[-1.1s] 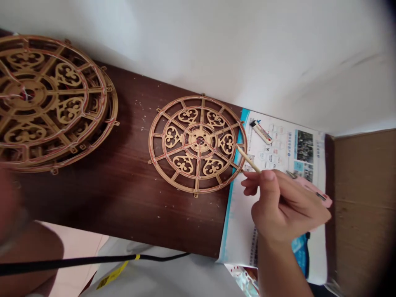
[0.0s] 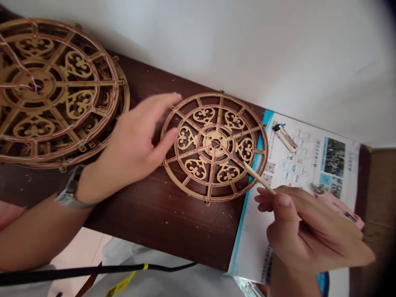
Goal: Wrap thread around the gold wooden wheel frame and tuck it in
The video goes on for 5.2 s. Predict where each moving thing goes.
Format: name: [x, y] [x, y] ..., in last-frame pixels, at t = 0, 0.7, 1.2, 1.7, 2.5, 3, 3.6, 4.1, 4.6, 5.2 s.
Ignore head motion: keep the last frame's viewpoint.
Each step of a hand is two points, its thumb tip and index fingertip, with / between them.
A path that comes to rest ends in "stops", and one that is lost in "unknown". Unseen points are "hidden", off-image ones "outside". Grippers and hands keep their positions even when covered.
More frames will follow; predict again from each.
small gold wheel frame: [215, 144] [215, 144] [216, 143] [214, 141] [244, 158] [231, 163] [218, 168] [216, 173] stops
thin wooden stick: [263, 182] [253, 178] [269, 168] [273, 160] outside outside [365, 190] [337, 183] [324, 174] [323, 171]
left hand: [176, 131]/[182, 96] [182, 154]/[188, 121] [181, 151]/[181, 111] [180, 144]/[166, 95] [189, 144]/[177, 101] [167, 130]/[163, 104] [195, 183]/[221, 162] [206, 196]/[223, 182] [206, 194]/[220, 180] [204, 191]/[227, 187]
right hand: [271, 191]/[262, 198] [259, 191]/[256, 195] [266, 168]/[259, 167] [282, 166]/[265, 172] outside/[364, 229] [387, 201]/[339, 203] [344, 199]/[313, 203] [323, 193]/[296, 197] [317, 188]/[292, 192] [319, 187]/[293, 192]

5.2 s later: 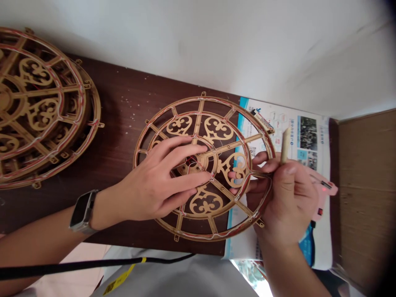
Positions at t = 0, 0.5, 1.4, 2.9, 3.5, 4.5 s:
small gold wheel frame: [199, 165] [198, 164] [198, 164] [187, 160] [187, 162] [191, 159]
thin wooden stick: [285, 147] [284, 147] [282, 146] [256, 150] [245, 152] [267, 147]
left hand: [188, 184]/[208, 177] [187, 186]/[209, 179] [195, 190]/[209, 180] [165, 137]/[149, 103] [192, 174]/[197, 170] [152, 131]/[147, 106]
right hand: [284, 162]/[264, 170] [282, 161]/[264, 171] [282, 161]/[263, 170] [263, 166]/[247, 169] [255, 163]/[243, 168] [275, 164]/[264, 168]

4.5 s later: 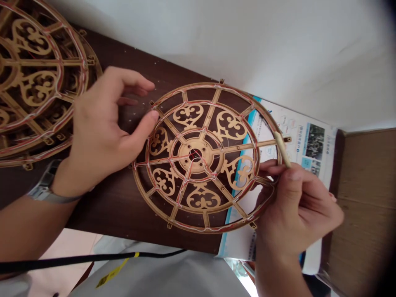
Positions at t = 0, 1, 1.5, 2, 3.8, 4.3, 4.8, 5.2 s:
small gold wheel frame: [199, 155] [199, 149] [206, 147] [210, 144] [196, 144] stops
thin wooden stick: [283, 151] [281, 159] [301, 154] [321, 159] [275, 162] [263, 161] [237, 177] [230, 174]
left hand: [160, 121]/[157, 91] [205, 170]/[219, 170] [182, 149]/[186, 152] [154, 120]/[137, 62] [167, 112]/[161, 85] [168, 120]/[162, 86] [165, 120]/[161, 87] [165, 122]/[161, 89]
right hand: [289, 169]/[277, 172] [282, 176]/[265, 175] [295, 170]/[274, 172] [313, 179]/[290, 175] [268, 160]/[265, 159] [253, 158]/[250, 157] [224, 170]/[219, 173] [220, 166]/[214, 177]

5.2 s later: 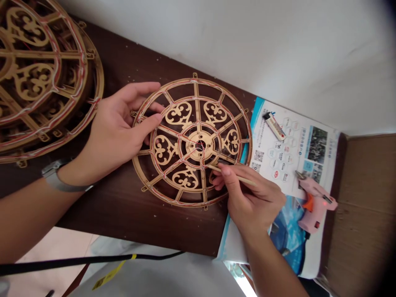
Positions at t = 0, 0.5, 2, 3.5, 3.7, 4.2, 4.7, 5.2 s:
thin wooden stick: [233, 176] [229, 176] [231, 177] [232, 171] [230, 174] [219, 186] [224, 177] [220, 183]
right hand: [222, 167]/[215, 178] [218, 168]/[213, 177] [222, 165]/[216, 172] [227, 157]/[214, 168] [224, 163]/[213, 170] [210, 170]/[205, 175] [215, 168]/[210, 177] [211, 174]/[206, 177]

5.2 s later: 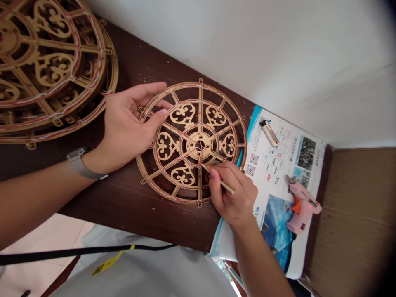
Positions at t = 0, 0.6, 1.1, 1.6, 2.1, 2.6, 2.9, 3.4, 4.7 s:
thin wooden stick: [218, 180] [228, 175] [223, 180] [223, 168] [227, 169] [227, 171] [227, 171] [224, 171] [228, 171]
left hand: [170, 112]/[167, 84] [169, 111]/[169, 82] [173, 111]/[168, 83] [175, 111]/[168, 81] [178, 112]/[167, 81] [178, 112]/[168, 82] [177, 111]/[168, 82] stops
right hand: [210, 171]/[206, 173] [222, 169]/[213, 166] [211, 172]/[205, 169] [214, 158]/[205, 167] [221, 159]/[208, 166] [221, 162]/[209, 166] [219, 162]/[207, 165] [215, 163]/[206, 166] [221, 163]/[210, 164]

